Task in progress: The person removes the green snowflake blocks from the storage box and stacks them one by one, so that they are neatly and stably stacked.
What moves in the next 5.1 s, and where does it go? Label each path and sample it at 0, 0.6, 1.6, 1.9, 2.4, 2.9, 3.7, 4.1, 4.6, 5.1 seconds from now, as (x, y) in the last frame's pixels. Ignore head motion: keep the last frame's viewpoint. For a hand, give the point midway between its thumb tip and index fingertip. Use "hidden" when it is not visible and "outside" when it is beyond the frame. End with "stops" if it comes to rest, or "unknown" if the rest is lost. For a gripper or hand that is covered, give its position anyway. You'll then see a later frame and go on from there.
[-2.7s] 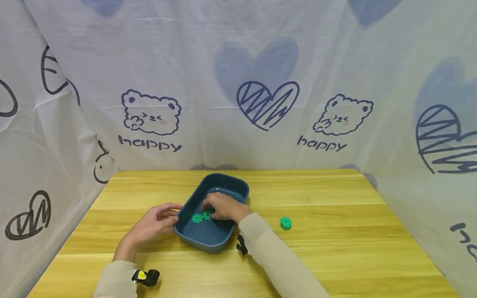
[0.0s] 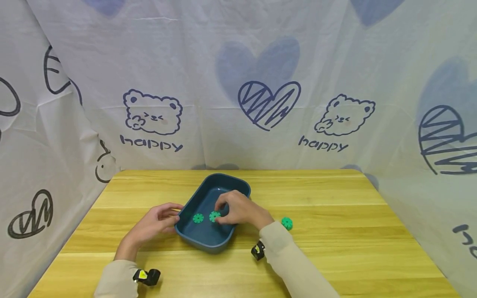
green snowflake block: (215, 217) (225, 213) (269, 213) (278, 213) (284, 217) (286, 219) stops
right hand: (216, 213) (226, 211) (266, 210) (274, 212) (280, 215) (282, 216) stops

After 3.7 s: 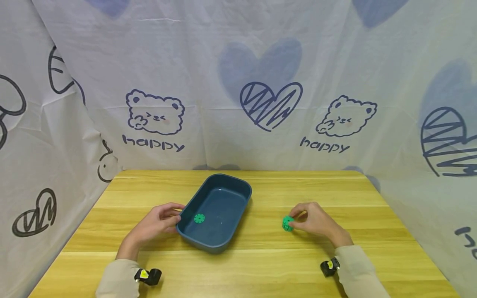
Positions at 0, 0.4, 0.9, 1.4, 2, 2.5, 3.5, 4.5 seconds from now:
right hand: (285, 218) (285, 218) (284, 218) (284, 219) (284, 219) (284, 215) (231, 202) (200, 217)

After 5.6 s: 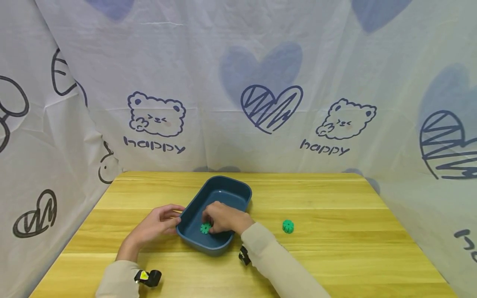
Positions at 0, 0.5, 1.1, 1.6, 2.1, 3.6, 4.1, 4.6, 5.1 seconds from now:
green snowflake block: (206, 228) (209, 225) (235, 214) (261, 209) (280, 211) (291, 221) (289, 223) stops
right hand: (206, 224) (210, 221) (235, 212) (259, 207) (277, 210) (287, 219) (286, 220) stops

